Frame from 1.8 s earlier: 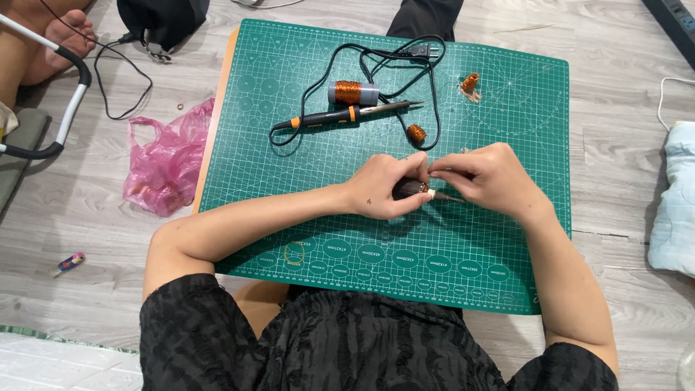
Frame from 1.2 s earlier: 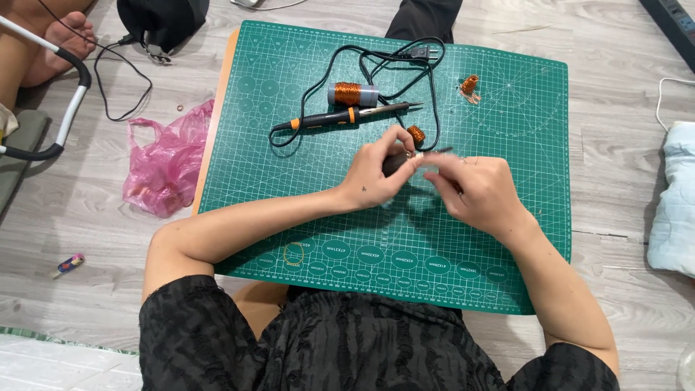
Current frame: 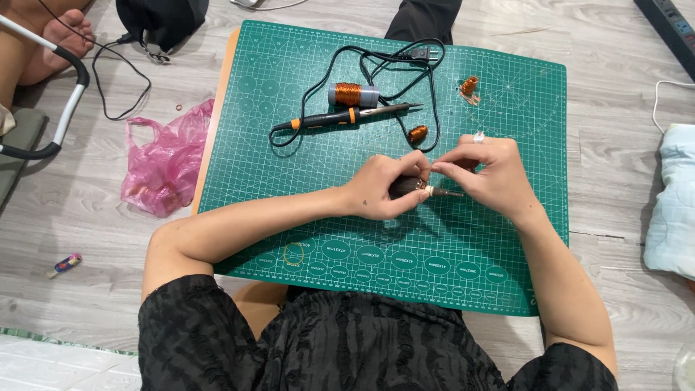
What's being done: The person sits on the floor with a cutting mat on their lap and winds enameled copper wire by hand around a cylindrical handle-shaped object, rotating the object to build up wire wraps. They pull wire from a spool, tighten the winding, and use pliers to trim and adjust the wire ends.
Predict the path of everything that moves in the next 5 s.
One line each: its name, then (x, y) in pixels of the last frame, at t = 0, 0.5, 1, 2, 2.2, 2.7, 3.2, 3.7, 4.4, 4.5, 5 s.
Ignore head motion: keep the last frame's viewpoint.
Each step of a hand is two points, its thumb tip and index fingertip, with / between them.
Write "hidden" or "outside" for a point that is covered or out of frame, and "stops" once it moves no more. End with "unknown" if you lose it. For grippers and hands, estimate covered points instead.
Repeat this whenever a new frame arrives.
dark tapered handle with wire wraps: (420, 189) (414, 177) (411, 158) (413, 179) (412, 169) (414, 159) (413, 157) (420, 173) (421, 185) (422, 186) (413, 164)
left hand: (427, 192)/(423, 181) (423, 179)/(423, 169) (414, 157)/(420, 155) (425, 184)/(424, 167) (421, 172)/(420, 161) (418, 157)/(422, 154) (414, 152)/(421, 153) (423, 172)/(426, 169) (426, 189)/(424, 176) (426, 190)/(426, 172) (419, 164)/(422, 158)

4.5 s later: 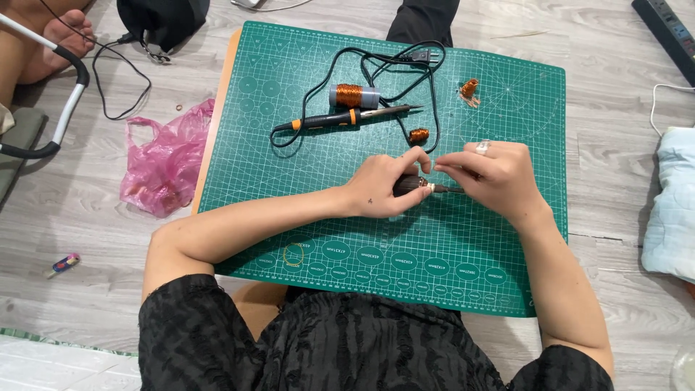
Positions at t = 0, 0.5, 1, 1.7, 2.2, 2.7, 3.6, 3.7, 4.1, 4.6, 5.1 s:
dark tapered handle with wire wraps: (421, 187) (413, 165) (413, 154) (411, 155) (407, 147) (409, 149) (423, 199) (423, 197) (422, 196) (423, 195) (419, 171)
small copper wire spool: (419, 136) (419, 136) (419, 136) (419, 136) (419, 136) (419, 136) (430, 143) (434, 143) (456, 168) hidden hidden
left hand: (426, 191)/(426, 173) (419, 166)/(422, 159) (417, 156)/(419, 151) (417, 156)/(417, 154) (411, 146)/(413, 148) (414, 148)/(415, 149) (428, 206)/(430, 177) (428, 205)/(427, 172) (428, 205)/(427, 188) (430, 205)/(426, 193) (428, 178)/(437, 165)
right hand: (443, 156)/(444, 160) (432, 168)/(438, 172) (444, 159)/(433, 162) (443, 162)/(426, 165) (454, 155)/(438, 164) (449, 171)/(422, 173) (440, 160)/(454, 166) (440, 159)/(454, 166) (444, 157)/(476, 184) (443, 155)/(481, 184) (446, 153)/(489, 193)

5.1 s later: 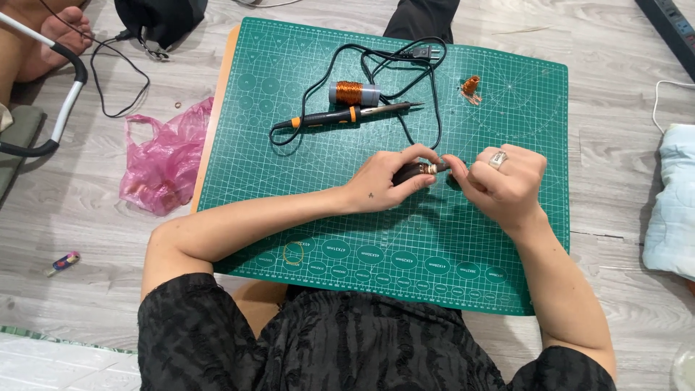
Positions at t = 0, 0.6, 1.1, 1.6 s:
dark tapered handle with wire wraps: (421, 169) (421, 174) (410, 139) (408, 133)
left hand: (431, 177)/(439, 163) (431, 181)/(434, 170) (412, 140)/(412, 134) (409, 136)/(411, 127)
right hand: (449, 151)/(492, 192) (444, 153)/(486, 192) (440, 161)/(470, 187) (456, 163)/(429, 149)

